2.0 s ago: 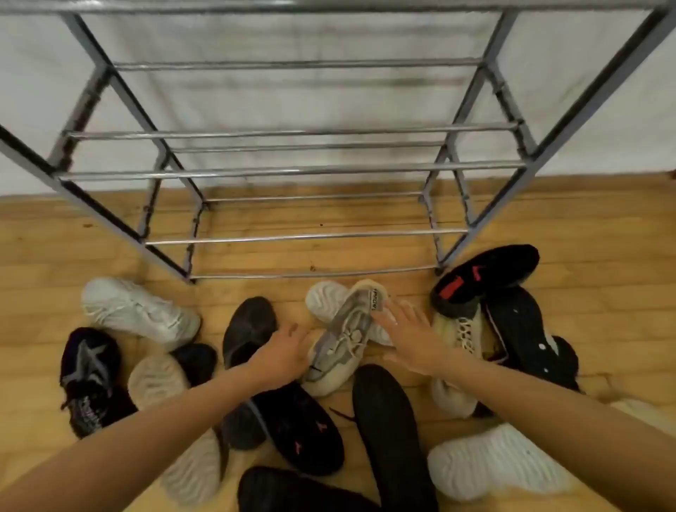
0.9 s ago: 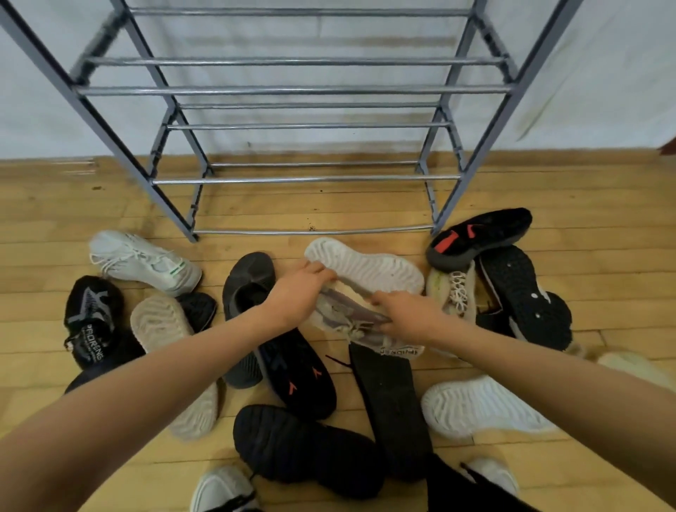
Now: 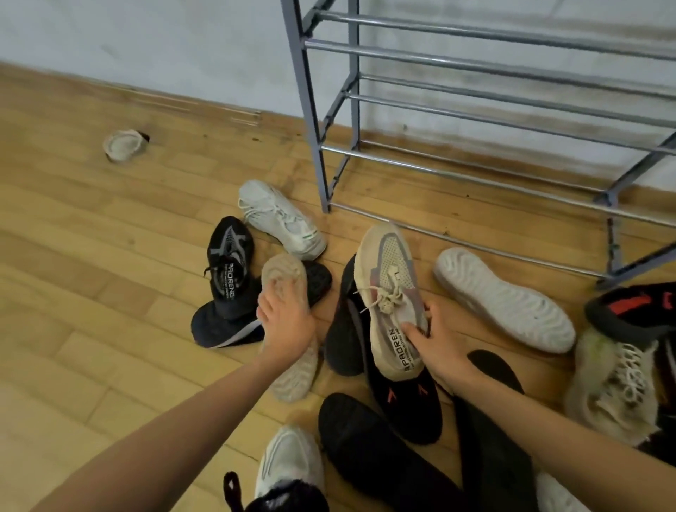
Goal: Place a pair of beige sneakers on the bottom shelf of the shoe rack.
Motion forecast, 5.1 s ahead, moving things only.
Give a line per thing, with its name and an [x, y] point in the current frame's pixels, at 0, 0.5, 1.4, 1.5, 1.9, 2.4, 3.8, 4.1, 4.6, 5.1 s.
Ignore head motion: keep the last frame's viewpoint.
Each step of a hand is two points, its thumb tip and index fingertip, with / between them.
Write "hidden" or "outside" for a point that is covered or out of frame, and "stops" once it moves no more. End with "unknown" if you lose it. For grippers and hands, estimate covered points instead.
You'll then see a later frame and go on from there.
beige and gray sneaker: [391, 301] [403, 307] [447, 338] [450, 334] [484, 330] [577, 395] [603, 365] [496, 325] [479, 346] [462, 301]
beige and gray sneaker: outside outside outside outside outside outside outside [612, 375] [582, 384] [555, 336]
light yellow sneaker: [288, 327] [300, 329] [337, 294] [330, 297] [325, 306] stops
left hand: [300, 302]/[286, 277] [307, 299]/[280, 284] [334, 319]/[332, 298] [336, 317]/[327, 284] [483, 349]/[462, 329] [558, 416]/[544, 382] [593, 373]/[568, 343] [494, 340]/[474, 319] [468, 363]/[472, 342] [449, 317]/[454, 303]
right hand: [401, 320]/[410, 305] [417, 335]/[416, 313] [462, 362]/[460, 337] [467, 359]/[467, 336] [505, 368]/[510, 342] [636, 428]/[644, 405] outside [665, 412]/outside [617, 419]/[652, 417] [603, 370]/[612, 347]

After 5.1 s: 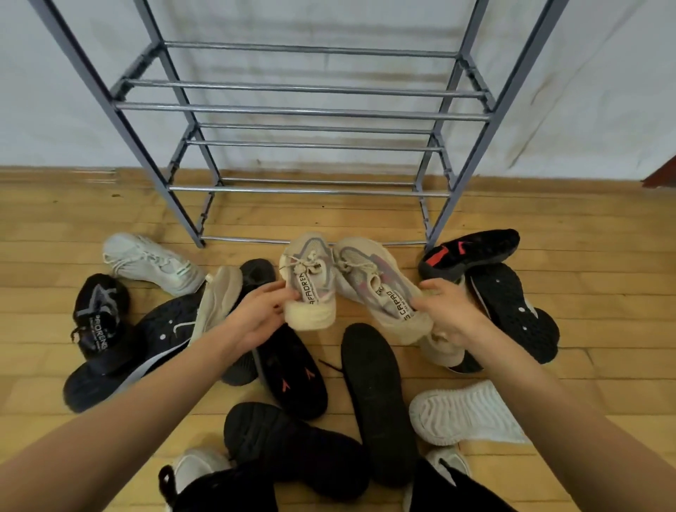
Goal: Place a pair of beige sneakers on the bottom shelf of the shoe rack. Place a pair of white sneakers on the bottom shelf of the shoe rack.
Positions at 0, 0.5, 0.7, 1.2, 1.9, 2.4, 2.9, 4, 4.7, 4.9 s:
beige and gray sneaker: [308, 281] [273, 232] [256, 209] [241, 207] [239, 205] [236, 201] [231, 200] stops
beige and gray sneaker: [380, 287] [322, 220] [304, 206] [273, 203] [271, 203] stops
light yellow sneaker: [214, 306] [214, 306] [214, 306] [214, 306] [214, 306] [214, 306] [214, 306] [198, 334] [201, 333] [211, 310]
white sneaker with green heel stripe: [153, 264] [153, 264] [153, 264] [153, 264] [153, 264] [153, 264] [153, 264] [153, 264] [161, 260] [191, 265]
left hand: [300, 296]/[306, 285] [259, 241]/[260, 236] [245, 223]/[246, 221] [228, 221]/[224, 216] [218, 217]/[218, 213] [239, 234]/[228, 219] [223, 234]/[216, 219] [183, 277]/[184, 276] [153, 257]/[156, 255] [156, 254]/[162, 247]
right hand: [407, 298]/[415, 282] [338, 240]/[339, 229] [319, 221]/[320, 218] [284, 219]/[287, 209] [282, 221]/[287, 215] [285, 220]/[289, 215] [282, 221]/[280, 223] [213, 283]/[211, 272] [208, 275]/[212, 267] [216, 234]/[230, 252]

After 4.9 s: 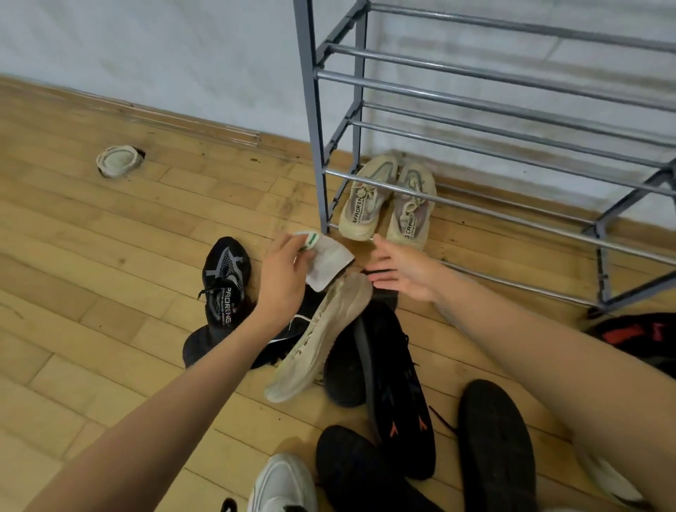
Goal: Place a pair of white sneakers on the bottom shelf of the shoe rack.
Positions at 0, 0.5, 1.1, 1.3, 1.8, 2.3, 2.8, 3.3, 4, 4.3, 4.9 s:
white sneaker with green heel stripe: [320, 258] [435, 283] [474, 287] [455, 286] [464, 280] [450, 282] [450, 282] [472, 302] [605, 368] outside outside
white sneaker with black lettering: [511, 310] [511, 310] [511, 310] [506, 331] [505, 359] [502, 314] [546, 304] [541, 336] [545, 349] stops
left hand: [306, 248]/[312, 241] [420, 326]/[444, 314] [460, 327]/[439, 293] [441, 325]/[419, 288] [441, 315]/[424, 280] [429, 322]/[415, 289] [424, 313]/[411, 285] [439, 332]/[425, 302] [529, 386]/[520, 345] [572, 453]/[558, 398] [567, 455]/[557, 400]
right hand: [368, 240]/[369, 258] [449, 304]/[437, 283] [513, 315]/[515, 303] [510, 336]/[527, 305] [483, 341]/[481, 313] [506, 314]/[499, 290] [535, 327]/[519, 306] [529, 349]/[522, 344] [637, 405]/[619, 390] outside/[646, 504] outside

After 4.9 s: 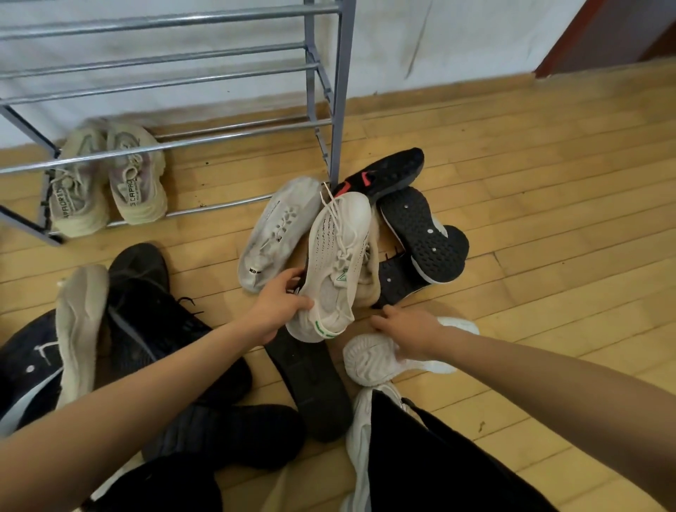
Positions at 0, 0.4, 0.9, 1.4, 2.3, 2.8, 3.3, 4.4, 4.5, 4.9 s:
white sneaker with green heel stripe: [333, 267] [287, 235] [219, 231] [224, 246] [210, 281] stops
white sneaker with black lettering: [279, 233] [279, 233] [279, 233] [279, 233] [270, 230] [272, 232] [228, 200] [225, 154] stops
white sneaker with black lettering: [410, 350] [395, 252] [293, 232] [302, 238] [328, 225] [329, 227] [292, 189] [278, 151] stops
left hand: [313, 304]/[304, 269] [277, 276]/[266, 247] [218, 269]/[203, 247] [212, 282]/[195, 259] [269, 267]/[246, 255] [267, 262]/[247, 256] [230, 233]/[217, 242] [225, 180]/[218, 181] [224, 180]/[217, 180] [222, 198]/[222, 190]
right hand: [398, 350]/[376, 321] [384, 252]/[374, 222] [311, 237]/[289, 228] [311, 250]/[312, 214] [338, 232]/[344, 214] [323, 255]/[341, 220] [302, 221]/[310, 178] [289, 166]/[295, 148] [289, 165]/[295, 148] [287, 180]/[291, 167]

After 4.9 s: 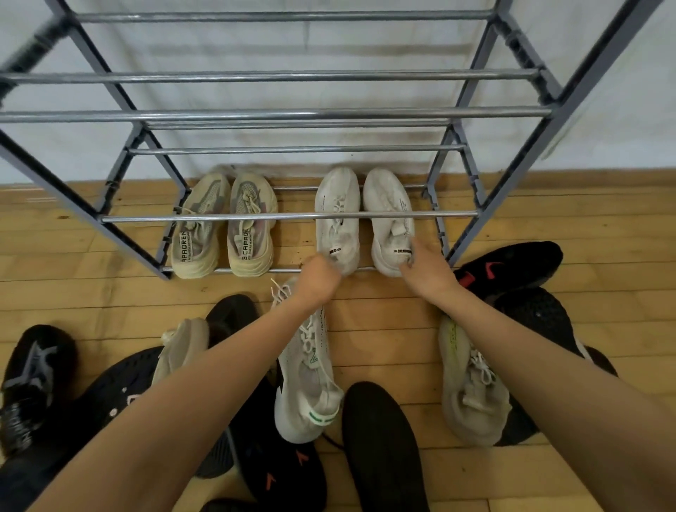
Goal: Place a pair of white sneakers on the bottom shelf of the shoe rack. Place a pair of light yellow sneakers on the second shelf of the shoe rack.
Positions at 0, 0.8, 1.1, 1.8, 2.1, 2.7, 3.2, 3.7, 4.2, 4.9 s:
light yellow sneaker: [182, 348] [182, 348] [192, 369] [199, 370] [199, 368] [210, 368] [271, 306] [371, 293] [368, 315] [354, 323]
light yellow sneaker: [473, 382] [473, 382] [473, 382] [473, 382] [473, 382] [473, 382] [473, 382] [473, 382] [475, 377] [486, 400]
white sneaker with green heel stripe: [306, 364] [304, 363] [299, 362] [313, 351] [311, 358] stops
left hand: [333, 271]/[332, 260] [279, 406]/[286, 376] [184, 402]/[178, 389] [178, 388]/[172, 364] [181, 402]/[185, 362] [190, 420]/[141, 386] [219, 361]/[245, 292] [381, 340]/[375, 334] [392, 375]/[383, 350] [368, 388]/[356, 351]
right hand: [404, 262]/[409, 246] [309, 371]/[311, 362] [296, 390]/[307, 364] [325, 341]/[335, 319] [258, 396]/[266, 352] [238, 373]/[251, 352] [301, 340]/[310, 326] [414, 369]/[406, 352] [482, 369]/[513, 356] [504, 380]/[515, 386]

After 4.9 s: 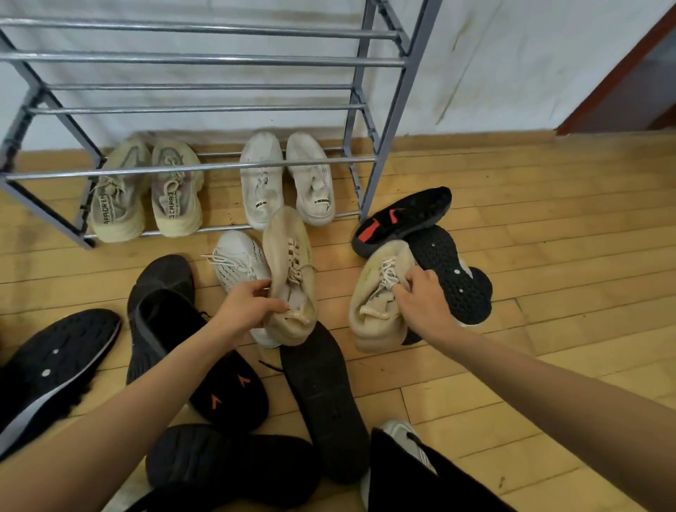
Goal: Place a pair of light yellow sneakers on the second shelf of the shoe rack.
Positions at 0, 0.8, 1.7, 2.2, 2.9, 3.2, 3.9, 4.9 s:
light yellow sneaker: [289, 277] [258, 324] [248, 282] [242, 236] [154, 117] [115, 97] [109, 107] [98, 106]
light yellow sneaker: [381, 296] [227, 263] [183, 294] [162, 251] [87, 133] [52, 113] [36, 106] [22, 102]
left hand: [292, 305]/[283, 282] [226, 280]/[231, 273] [174, 320]/[174, 305] [155, 298]/[150, 272] [77, 151]/[74, 151] [39, 130]/[47, 128] [85, 154]/[45, 124] [71, 183]/[36, 135]
right hand: [396, 281]/[404, 285] [251, 253]/[254, 260] [263, 338]/[267, 300] [272, 297]/[275, 252] [181, 157]/[181, 138] [152, 132]/[135, 120] [143, 143]/[127, 136] [138, 155]/[141, 141]

